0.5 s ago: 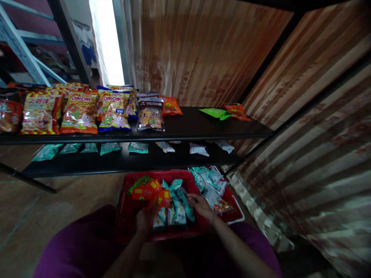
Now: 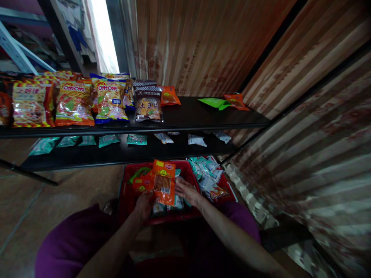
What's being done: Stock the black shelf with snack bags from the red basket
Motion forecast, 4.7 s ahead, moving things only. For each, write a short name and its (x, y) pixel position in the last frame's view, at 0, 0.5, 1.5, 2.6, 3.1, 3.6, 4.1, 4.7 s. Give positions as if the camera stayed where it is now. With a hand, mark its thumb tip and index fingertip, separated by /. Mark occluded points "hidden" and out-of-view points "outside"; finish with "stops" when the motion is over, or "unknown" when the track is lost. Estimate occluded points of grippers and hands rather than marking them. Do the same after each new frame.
orange snack stick packet: (163, 182) (173, 178) (169, 176) (165, 173) (162, 173) (162, 171) (162, 169) (162, 165)
right hand: (177, 182)/(175, 181) (178, 172)/(176, 171) (175, 170)/(175, 170) (173, 161)/(171, 163) (170, 168)/(168, 167) (170, 173)/(167, 168) (170, 182)/(168, 172) (172, 174)/(174, 164)

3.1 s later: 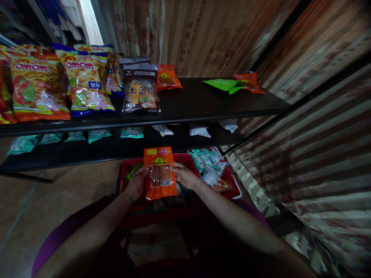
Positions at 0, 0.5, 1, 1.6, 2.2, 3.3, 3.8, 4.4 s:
orange snack stick packet: (160, 173) (159, 171) (160, 168) (159, 164) (165, 163) (158, 179) (160, 174) (162, 174)
left hand: (151, 168)/(152, 167) (152, 173)/(153, 166) (152, 172)/(152, 162) (158, 179)/(155, 159) (161, 179)/(164, 171) (142, 159)/(141, 162) (151, 168)/(150, 168) (152, 167)/(152, 167)
right hand: (169, 168)/(166, 165) (169, 174)/(166, 167) (169, 185)/(166, 172) (171, 174)/(174, 161) (170, 168)/(168, 165) (166, 172)/(163, 171) (168, 167)/(168, 168) (173, 161)/(172, 163)

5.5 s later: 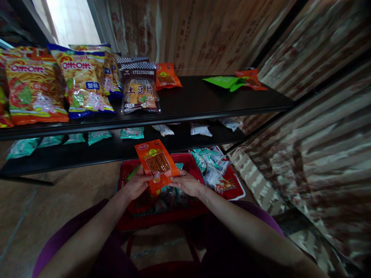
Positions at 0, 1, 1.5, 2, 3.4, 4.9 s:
orange snack stick packet: (158, 164) (159, 173) (165, 165) (161, 161) (175, 62) (167, 74)
left hand: (156, 178)/(154, 164) (154, 186)/(156, 174) (159, 176)/(161, 171) (156, 168)/(158, 168) unknown
right hand: (171, 179)/(168, 173) (171, 176)/(165, 173) (177, 169)/(171, 169) (173, 165)/(166, 165) (184, 62)/(181, 58) (175, 75)/(173, 75)

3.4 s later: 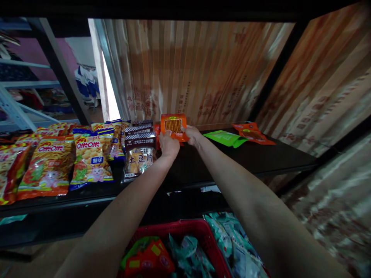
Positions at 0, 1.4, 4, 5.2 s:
orange snack stick packet: (173, 127) (168, 135) stops
right hand: (181, 128)/(178, 124) (174, 135)/(174, 135) unknown

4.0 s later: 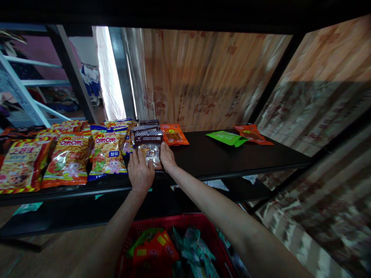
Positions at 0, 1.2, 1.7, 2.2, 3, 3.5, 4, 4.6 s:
orange snack stick packet: hidden hidden outside outside (181, 259) (178, 259) (175, 251) (177, 248)

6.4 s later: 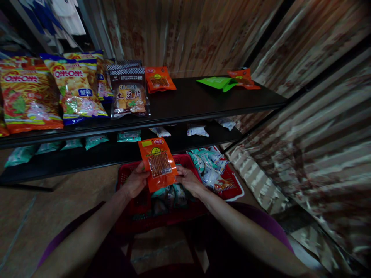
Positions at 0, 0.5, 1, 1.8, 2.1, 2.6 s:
orange snack stick packet: (158, 164) (163, 162) (169, 164) (161, 171) (161, 171) (166, 165)
left hand: (154, 173)/(152, 159) (164, 174)/(163, 162) (157, 171)/(158, 169) (150, 162)/(150, 164) (150, 161)/(150, 164) (160, 174)/(161, 170)
right hand: (173, 179)/(167, 169) (167, 178)/(167, 163) (174, 172)/(172, 168) (169, 178)/(168, 175) (170, 176)/(170, 174) (173, 170)/(173, 169)

